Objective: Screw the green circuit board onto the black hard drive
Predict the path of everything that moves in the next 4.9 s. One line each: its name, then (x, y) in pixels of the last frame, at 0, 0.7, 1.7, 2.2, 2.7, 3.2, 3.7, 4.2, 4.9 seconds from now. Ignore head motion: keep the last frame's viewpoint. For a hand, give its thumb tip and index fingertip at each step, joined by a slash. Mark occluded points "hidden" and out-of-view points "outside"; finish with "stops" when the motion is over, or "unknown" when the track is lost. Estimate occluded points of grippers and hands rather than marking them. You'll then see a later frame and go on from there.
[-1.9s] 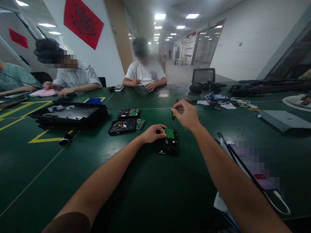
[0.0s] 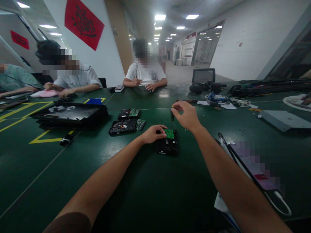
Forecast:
yellow and black screwdriver: (173, 116) (173, 118) (173, 119) (173, 119) (174, 119) (184, 115) (187, 111) (190, 120) (197, 136)
left hand: (167, 136)/(165, 136) (167, 136)/(165, 136) (167, 136)/(165, 136) (166, 136)/(166, 135) (166, 136)/(166, 135) (166, 135)/(165, 133) (162, 124)/(162, 125) stops
right hand: (173, 109)/(173, 108) (169, 110)/(172, 112) (169, 108)/(169, 112) (170, 108)/(171, 112) (170, 106)/(171, 112) (185, 95)/(181, 103) (189, 88)/(184, 98) (179, 105)/(183, 110) (192, 120)/(193, 121)

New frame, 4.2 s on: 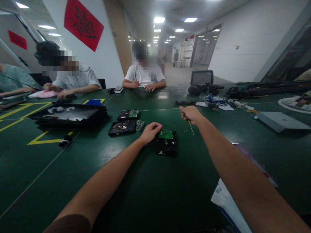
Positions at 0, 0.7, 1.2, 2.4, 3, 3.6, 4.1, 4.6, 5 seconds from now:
yellow and black screwdriver: (189, 121) (196, 137) (206, 134) (200, 137) (198, 137) (207, 134) (209, 135) (204, 136) (195, 135)
left hand: (162, 126)/(162, 127) (162, 126)/(162, 127) (161, 128)/(161, 127) (156, 129)/(158, 126) (155, 133)/(158, 130) stops
right hand: (179, 106)/(182, 111) (190, 121)/(192, 122) (205, 120)/(205, 121) (186, 129)/(186, 127) (184, 130)/(185, 130) (198, 119)/(201, 121) (200, 121)/(202, 122) (194, 122)/(196, 123) (185, 122)/(188, 122)

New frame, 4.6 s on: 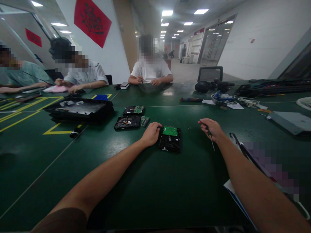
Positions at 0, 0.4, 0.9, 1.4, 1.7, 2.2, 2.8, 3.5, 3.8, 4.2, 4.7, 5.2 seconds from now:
yellow and black screwdriver: (210, 135) (200, 133) (200, 134) (200, 134) (199, 134) (199, 135) (200, 134) (200, 135) (200, 134) (199, 135) (198, 136) (189, 136)
black hard drive with green circuit board: (171, 138) (171, 138) (171, 138) (171, 138) (171, 138) (171, 139) (170, 139) (171, 146) (168, 139) (169, 138) (171, 134) (172, 133)
left hand: (159, 129)/(163, 126) (159, 129)/(163, 127) (159, 129)/(163, 127) (159, 128)/(163, 126) (161, 128)/(163, 124) (179, 143)/(165, 130) (179, 152)/(169, 127) (156, 156)/(169, 137) (158, 136)/(166, 128) (175, 154)/(166, 136) (169, 146)/(168, 129) (174, 145)/(172, 129)
right hand: (200, 120)/(202, 121) (191, 119)/(193, 120) (192, 118)/(193, 120) (190, 121)/(191, 120) (190, 121)/(190, 119) (189, 121)/(190, 120) (189, 122)/(191, 121) (189, 122)/(190, 121) (189, 122)/(190, 120) (189, 122)/(190, 121) (184, 123)/(186, 121) (173, 130)/(174, 130)

